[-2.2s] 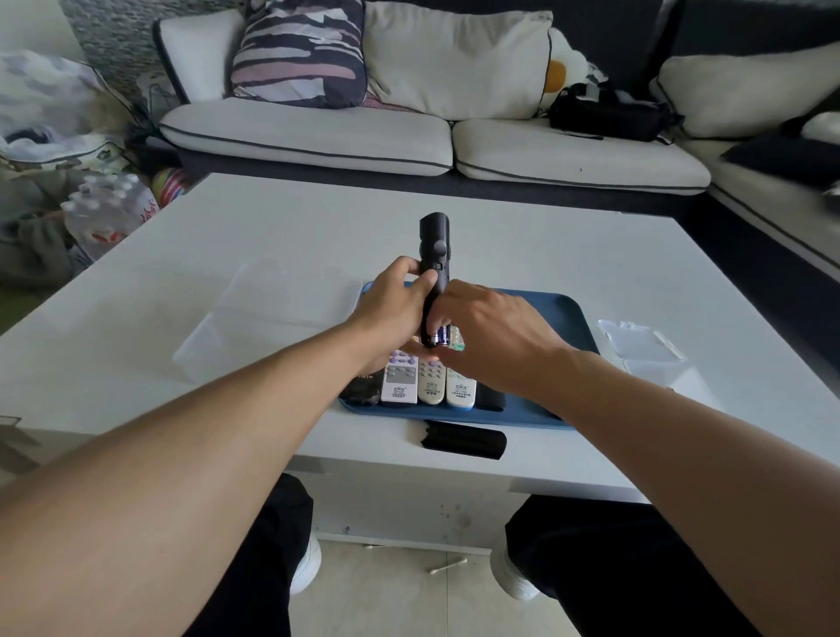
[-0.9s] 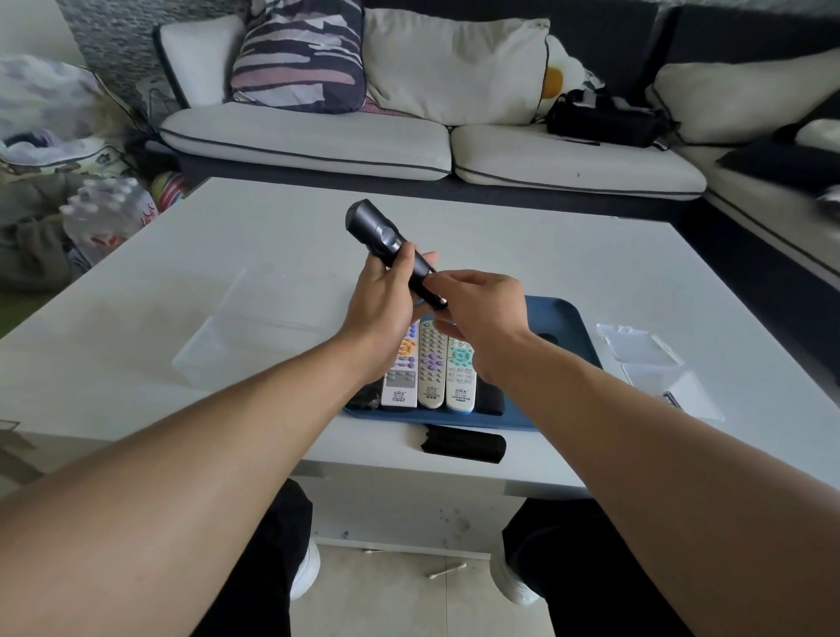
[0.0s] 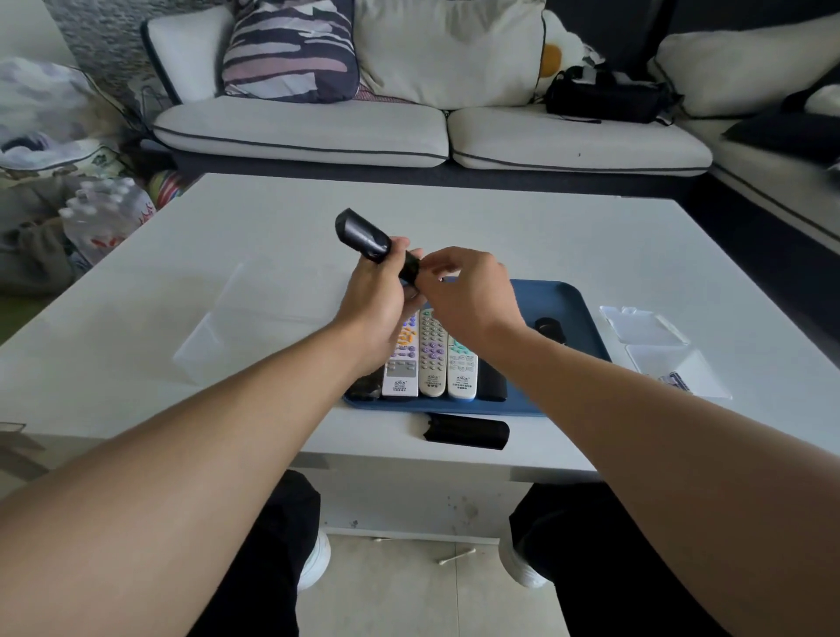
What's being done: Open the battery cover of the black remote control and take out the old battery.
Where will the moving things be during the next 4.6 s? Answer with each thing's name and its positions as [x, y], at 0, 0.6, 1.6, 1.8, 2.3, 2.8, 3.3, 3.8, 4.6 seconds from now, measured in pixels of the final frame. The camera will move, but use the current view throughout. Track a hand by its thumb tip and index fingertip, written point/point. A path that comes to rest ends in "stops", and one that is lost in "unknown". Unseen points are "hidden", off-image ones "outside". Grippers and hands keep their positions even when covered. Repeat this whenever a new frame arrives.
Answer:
slim black remote control: [385, 252] [382, 270] [399, 292] [399, 295] [399, 297] [410, 298] [397, 296] [381, 294] [303, 269]
purple battery: hidden [463, 301] hidden hidden hidden hidden hidden hidden [400, 341]
purple battery: hidden [397, 311] [395, 335] [398, 339] [399, 336] [400, 333] [401, 330] [404, 342] [410, 361]
left hand: [400, 244]/[411, 245] [387, 243]/[407, 266] [399, 264]/[427, 289] [394, 270]/[409, 295] [398, 268]/[424, 296] [412, 271]/[431, 298] [396, 274]/[417, 302] [375, 269]/[402, 292] [287, 247]/[325, 262]
right hand: [421, 271]/[417, 267] [450, 284]/[434, 279] [394, 340]/[384, 330] [400, 343]/[383, 328] [404, 338]/[385, 331] [398, 348]/[384, 340] [418, 350]/[388, 341] [388, 319]/[380, 315] [392, 353]/[377, 351]

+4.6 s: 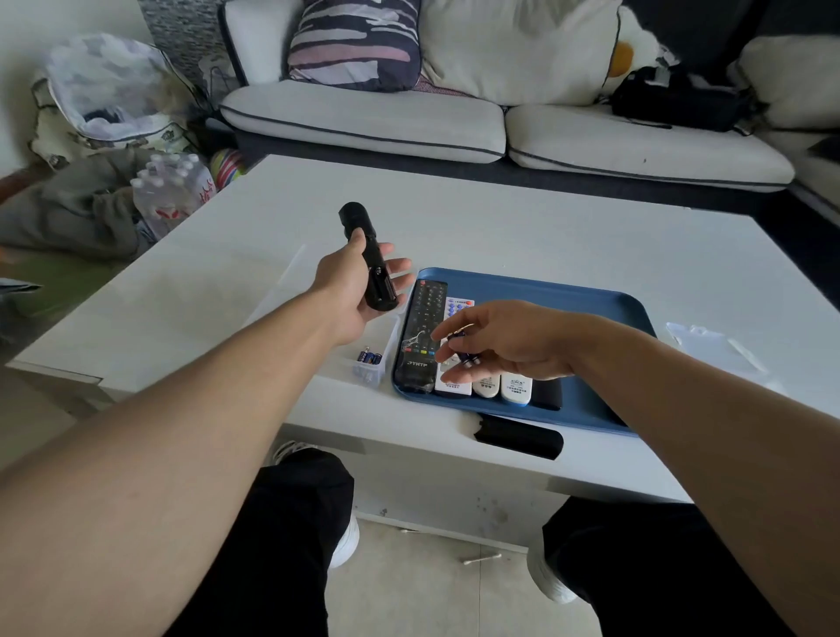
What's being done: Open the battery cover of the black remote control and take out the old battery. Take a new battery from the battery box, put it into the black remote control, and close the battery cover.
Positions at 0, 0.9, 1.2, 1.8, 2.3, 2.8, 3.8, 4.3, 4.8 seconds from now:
slim black remote control: [370, 256] [509, 275] [578, 284] [590, 291] [563, 279] [418, 268] [299, 285] [297, 290] [295, 291]
purple battery: [462, 338] [625, 320] [713, 337] [721, 406] hidden hidden hidden hidden hidden
purple battery: [470, 359] [629, 327] [717, 345] [719, 415] hidden hidden hidden hidden hidden
left hand: [358, 233]/[391, 251] [520, 257]/[533, 269] [596, 269]/[605, 281] [608, 275]/[614, 286] [585, 265]/[588, 275] [430, 252]/[442, 267] [300, 266]/[316, 279] [298, 271]/[311, 285] [297, 272]/[310, 286]
right hand: [453, 349]/[437, 345] [618, 347]/[611, 328] [710, 363]/[695, 341] [720, 413]/[721, 400] [751, 403]/[736, 401] [606, 299]/[594, 309] [369, 344]/[350, 356] [377, 344]/[358, 354] [379, 347]/[358, 354]

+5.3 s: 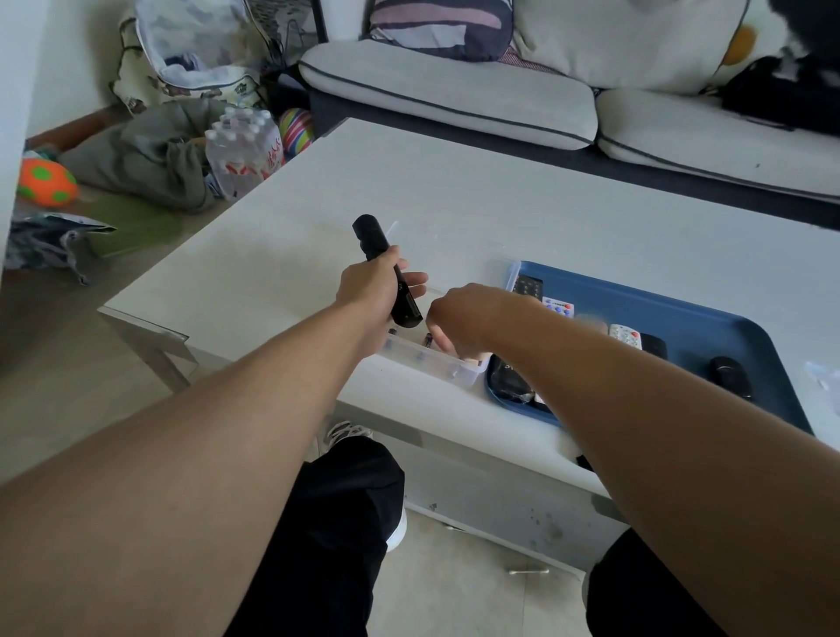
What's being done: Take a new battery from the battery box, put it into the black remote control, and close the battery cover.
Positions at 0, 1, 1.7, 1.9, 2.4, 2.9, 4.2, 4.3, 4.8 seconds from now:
slim black remote control: [390, 271] [385, 269] [443, 247] [516, 248] [597, 268] [610, 268] [574, 268] [572, 266] [574, 262]
blue and orange battery: hidden hidden [512, 286] [584, 259] [615, 285] [618, 318] [573, 314] [572, 314] [578, 309]
blue and orange battery: hidden hidden [522, 290] [614, 286] hidden hidden [656, 315] [657, 304] [679, 271]
left hand: [396, 250]/[405, 268] [389, 249]/[402, 266] [447, 239]/[458, 240] [529, 242]/[540, 245] [608, 257]/[619, 276] [620, 267]/[631, 296] [590, 299]/[590, 291] [590, 296]/[592, 286] [595, 288]/[592, 278]
right hand: [472, 338]/[454, 342] [453, 334]/[432, 350] [513, 268]/[508, 262] [589, 244]/[582, 241] [633, 271]/[625, 270] [621, 298]/[622, 290] [656, 313]/[627, 269] [654, 301]/[627, 269] [652, 281]/[650, 273]

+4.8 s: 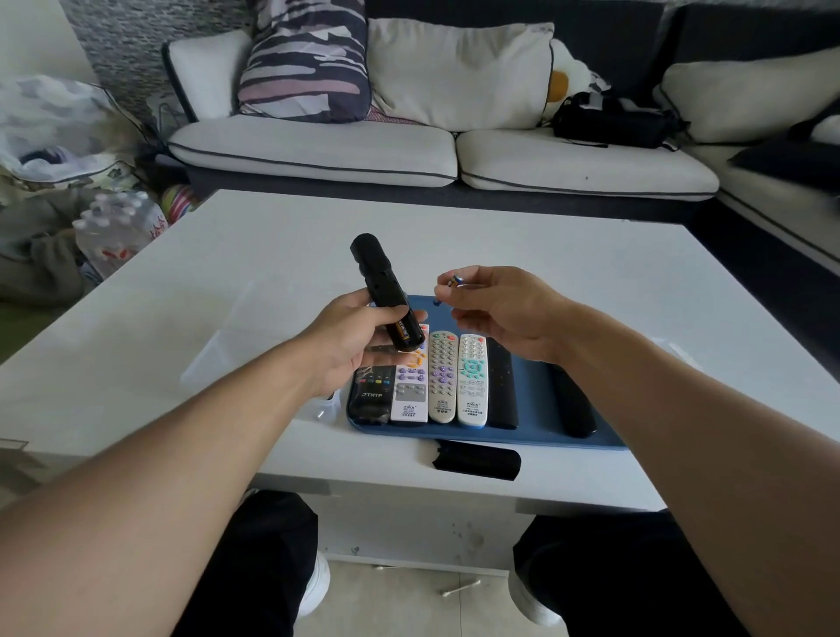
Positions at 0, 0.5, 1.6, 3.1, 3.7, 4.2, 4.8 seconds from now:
slim black remote control: [387, 292] [382, 281] [388, 286] [382, 278] [383, 287] [404, 295] [388, 300]
blue and orange battery: [402, 331] [407, 320] [410, 325] [411, 314] [407, 329] [413, 340] [402, 344]
blue and orange battery: [455, 285] [435, 298] [422, 300] [433, 295] [417, 325] [422, 338] [411, 341]
left hand: [407, 310]/[410, 302] [408, 305]/[407, 297] [407, 308]/[413, 301] [404, 302]/[405, 292] [411, 315]/[407, 302] [420, 329]/[426, 315] [407, 331]/[409, 318]
right hand: [437, 297]/[437, 291] [437, 304]/[433, 300] [434, 297]/[426, 296] [439, 298]/[435, 286] [412, 339]/[412, 317] [421, 359]/[441, 337] [404, 357]/[431, 350]

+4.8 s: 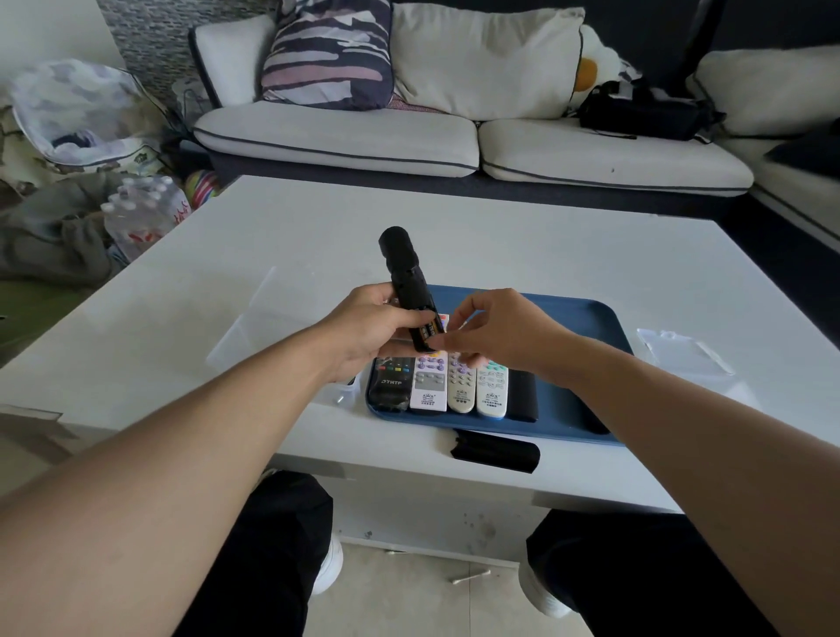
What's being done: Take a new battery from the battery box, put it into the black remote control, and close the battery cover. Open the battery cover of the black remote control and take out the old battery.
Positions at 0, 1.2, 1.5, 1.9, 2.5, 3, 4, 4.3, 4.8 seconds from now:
slim black remote control: [411, 288] [401, 290] [392, 272] [434, 271] [430, 260] [497, 292] [570, 362] [564, 384] [564, 384]
black battery cover: [496, 450] [453, 471] [444, 350] [453, 315] [452, 293] [522, 308] hidden hidden hidden
blue and orange battery: [424, 332] [418, 329] [413, 305] hidden hidden hidden hidden hidden hidden
blue and orange battery: [433, 330] [428, 325] [423, 301] hidden hidden hidden hidden hidden hidden
slim black remote control: [595, 419] [595, 419] [595, 419] [595, 419] [595, 419] [595, 419] [595, 419] [595, 419] [672, 384]
left hand: [430, 320]/[431, 307] [425, 313]/[421, 304] [394, 269]/[408, 282] [445, 290]/[451, 292] [440, 273]/[384, 210] [461, 276]/[440, 266] [501, 404]/[481, 344] [506, 405]/[480, 344] [521, 400]/[492, 340]
right hand: [427, 345]/[453, 339] [473, 467]/[480, 451] [452, 375]/[463, 351] [437, 310]/[457, 304] [469, 305]/[456, 317] [507, 294]/[501, 300] [558, 402]/[556, 396] [552, 404]/[554, 404] [586, 393]/[607, 385]

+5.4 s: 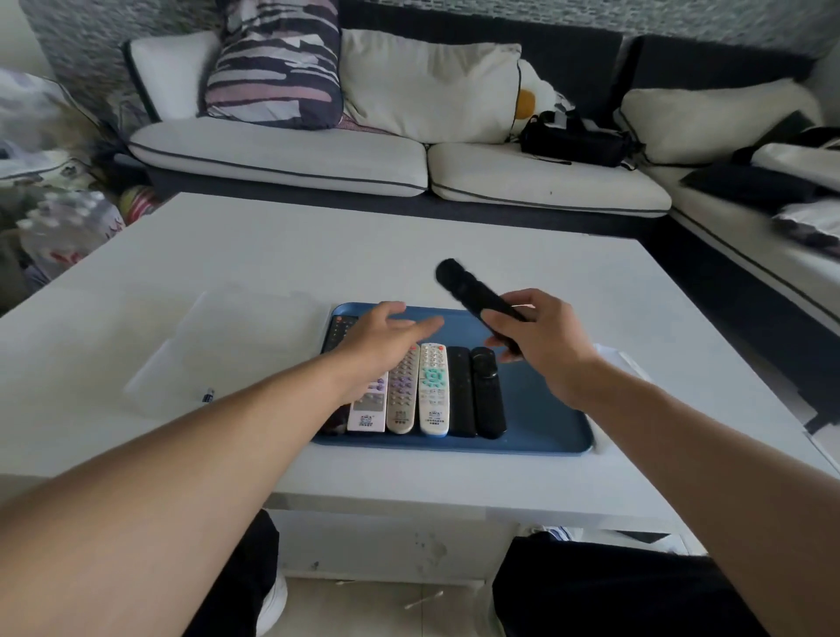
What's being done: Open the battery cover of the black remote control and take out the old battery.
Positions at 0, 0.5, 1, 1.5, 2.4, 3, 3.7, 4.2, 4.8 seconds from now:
slim black remote control: [483, 303] [410, 309] [410, 332] [408, 341] [415, 343] [406, 337] [407, 327] [412, 335] [404, 325]
left hand: [441, 317]/[410, 305] [407, 312]/[386, 299] [408, 333]/[384, 297] [404, 347]/[384, 309] [420, 335]/[392, 306] [411, 343]/[383, 300] [416, 330]/[380, 298] [421, 338]/[383, 307] [416, 332]/[374, 298]
right hand: [488, 316]/[495, 306] [426, 313]/[428, 309] [408, 312]/[399, 309] [411, 316]/[394, 315] [415, 321]/[399, 327] [404, 321]/[391, 313] [405, 309]/[392, 301] [409, 319]/[404, 333] [426, 316]/[424, 343]

